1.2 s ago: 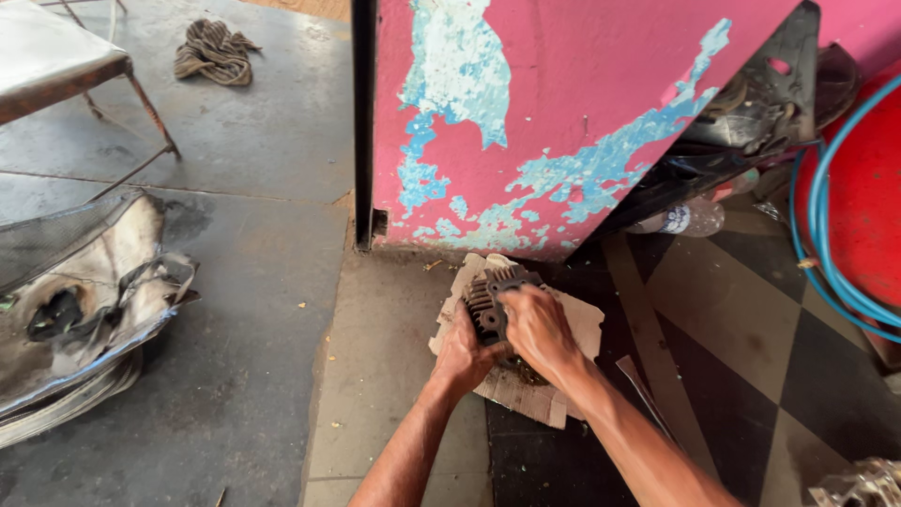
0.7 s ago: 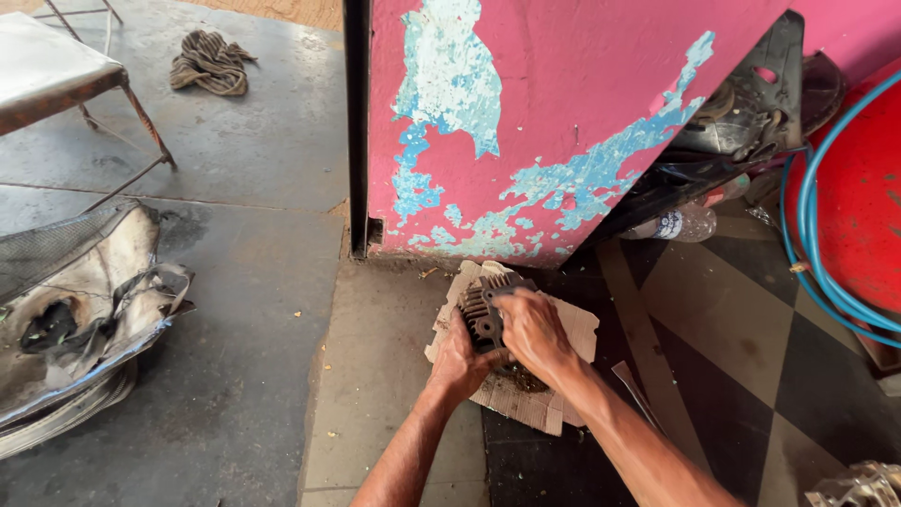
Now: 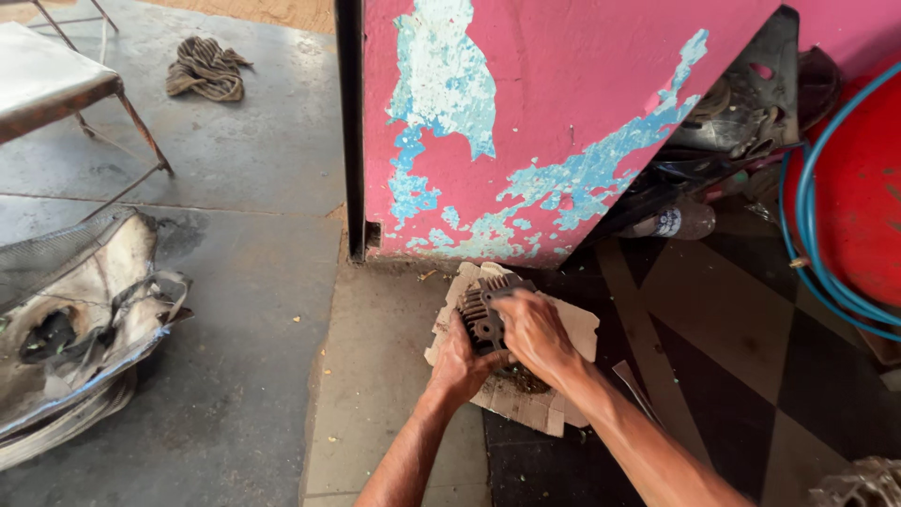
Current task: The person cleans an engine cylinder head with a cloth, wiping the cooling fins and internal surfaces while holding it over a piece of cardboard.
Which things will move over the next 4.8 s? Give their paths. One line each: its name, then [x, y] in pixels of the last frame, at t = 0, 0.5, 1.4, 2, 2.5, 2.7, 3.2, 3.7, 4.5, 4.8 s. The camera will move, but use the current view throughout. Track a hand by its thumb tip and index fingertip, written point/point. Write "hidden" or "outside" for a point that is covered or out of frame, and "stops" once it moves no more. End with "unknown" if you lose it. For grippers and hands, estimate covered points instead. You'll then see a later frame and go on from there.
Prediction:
small grey cloth scrap: hidden hidden hidden hidden hidden hidden hidden [567, 326] [538, 318] [542, 325]
right hand: [515, 312]/[498, 300] [511, 311]/[495, 298] [507, 314]/[494, 300] [509, 305]/[493, 297] [505, 306]/[494, 296] [509, 307]/[494, 297] [505, 299]/[489, 287] [559, 326]/[552, 311] [558, 331]/[540, 318] [559, 334]/[544, 328]

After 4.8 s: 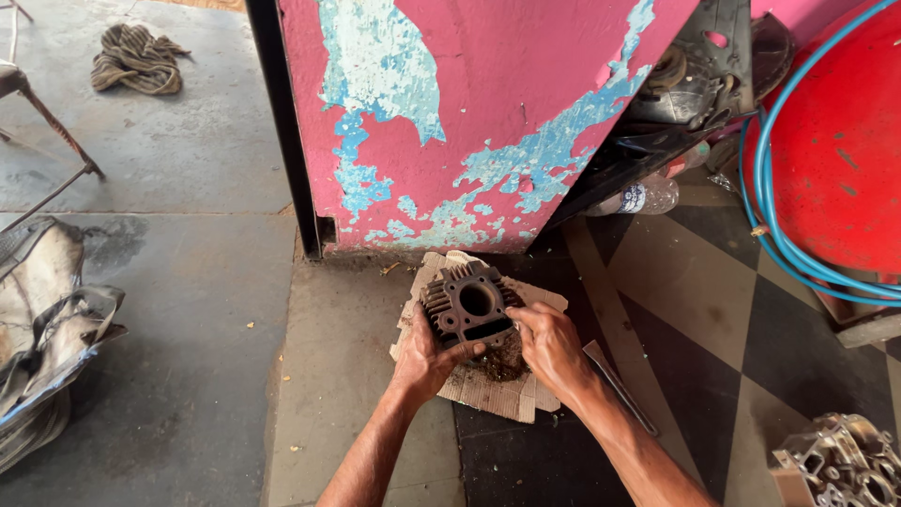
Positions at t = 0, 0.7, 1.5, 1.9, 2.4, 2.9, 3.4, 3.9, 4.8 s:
small grey cloth scrap: [512, 314] [506, 300] [505, 294] [501, 288] [493, 279] [500, 287] [490, 275] [520, 284] [516, 261]
right hand: [530, 322]/[515, 316] [525, 308]/[508, 297] [528, 307]/[512, 299] [516, 297]/[499, 288] [506, 287]/[494, 279] [515, 297]/[502, 287] [506, 291]/[491, 281] [514, 290]/[508, 277] [510, 258]/[508, 259]

